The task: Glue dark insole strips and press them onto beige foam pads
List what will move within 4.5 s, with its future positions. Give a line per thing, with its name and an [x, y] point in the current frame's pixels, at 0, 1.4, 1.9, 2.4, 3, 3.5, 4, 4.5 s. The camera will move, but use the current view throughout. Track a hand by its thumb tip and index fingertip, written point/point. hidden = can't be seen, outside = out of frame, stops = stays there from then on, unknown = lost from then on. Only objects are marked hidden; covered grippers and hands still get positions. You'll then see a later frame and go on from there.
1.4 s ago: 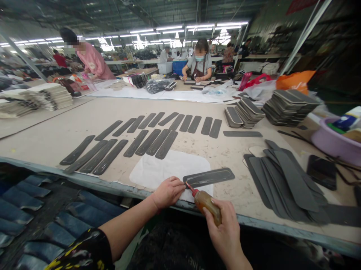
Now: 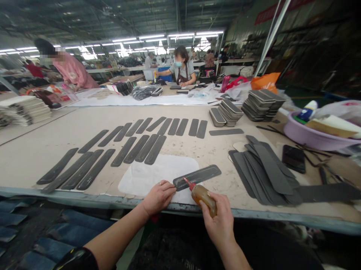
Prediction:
glue bottle with red nozzle: [203, 198] hidden hidden [267, 211] [349, 240] outside [333, 234] [240, 208]
dark insole strip: [197, 177] [177, 162] [166, 151] stops
dark insole strip: hidden hidden hidden hidden hidden hidden [269, 171] [198, 181]
left hand: [173, 193]/[178, 192] [166, 179]/[165, 179] [161, 166]/[161, 166] [160, 165]/[161, 167] [253, 188]/[251, 181] [287, 196]/[282, 188] [250, 182]/[253, 182] [167, 189]/[173, 187]

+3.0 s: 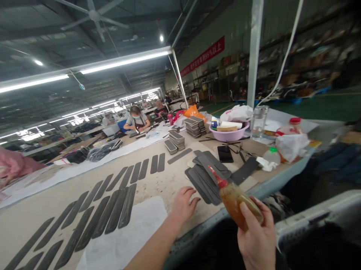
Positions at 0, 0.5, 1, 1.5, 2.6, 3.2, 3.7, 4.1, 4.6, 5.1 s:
glue bottle with red nozzle: [239, 204] [254, 202] [236, 205] [187, 225] [163, 236] [185, 211] [157, 245] [155, 254] [184, 219] [161, 244]
dark insole strip: hidden hidden [199, 178] [161, 220] stops
left hand: [198, 198]/[196, 192] [226, 188]/[222, 184] [191, 195]/[195, 193] [129, 251]/[137, 244] [136, 260]/[142, 252] stops
right hand: [246, 205]/[255, 200] [260, 202]/[271, 200] [238, 204]/[247, 199] [187, 227]/[196, 215] [165, 239]/[166, 230] [184, 213]/[188, 206] [159, 246]/[162, 234] [157, 255]/[158, 245] [183, 221]/[188, 212] [166, 245]/[165, 235]

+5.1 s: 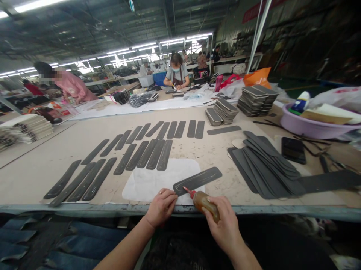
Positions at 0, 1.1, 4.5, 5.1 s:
glue bottle with red nozzle: [205, 204] [240, 190] [266, 205] [275, 206]
dark insole strip: [197, 181] [198, 181] [177, 159] [175, 153]
left hand: [175, 200]/[180, 198] [176, 200]/[180, 198] [175, 176]/[175, 175] [175, 169]/[175, 169]
right hand: [211, 208]/[211, 200] [239, 191]/[247, 187] [271, 207]/[275, 200] [282, 210]/[284, 203]

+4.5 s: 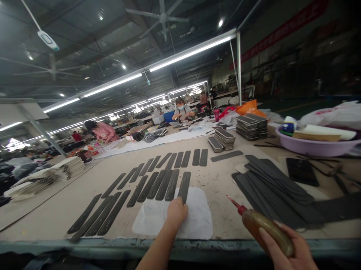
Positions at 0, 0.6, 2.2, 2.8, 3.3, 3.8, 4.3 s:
glue bottle with red nozzle: [265, 230] [272, 231] hidden hidden [242, 230] [209, 233] [219, 229]
dark insole strip: hidden hidden hidden [253, 187] [213, 213] stops
left hand: [182, 205]/[182, 205] [181, 198]/[181, 198] [280, 176]/[272, 177] [223, 192]/[229, 192] [185, 221]/[190, 222] stops
right hand: [265, 230]/[277, 226] [275, 232]/[284, 228] unknown

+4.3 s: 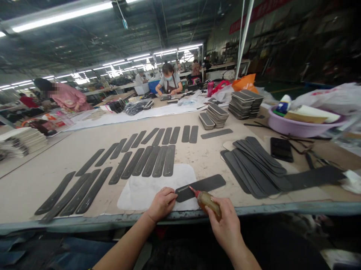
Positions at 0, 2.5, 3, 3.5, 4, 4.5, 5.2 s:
glue bottle with red nozzle: [208, 203] hidden hidden [222, 207] [228, 200] [240, 192] [242, 200]

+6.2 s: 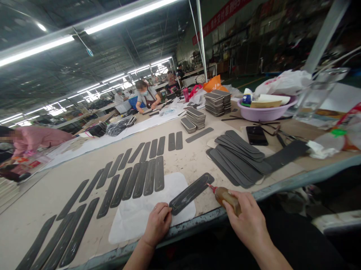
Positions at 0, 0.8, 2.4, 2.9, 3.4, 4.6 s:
glue bottle with red nozzle: [227, 200] [226, 195] hidden [232, 199] [255, 196] [328, 198]
dark insole strip: [192, 194] [191, 194] hidden [124, 213] [134, 209] hidden

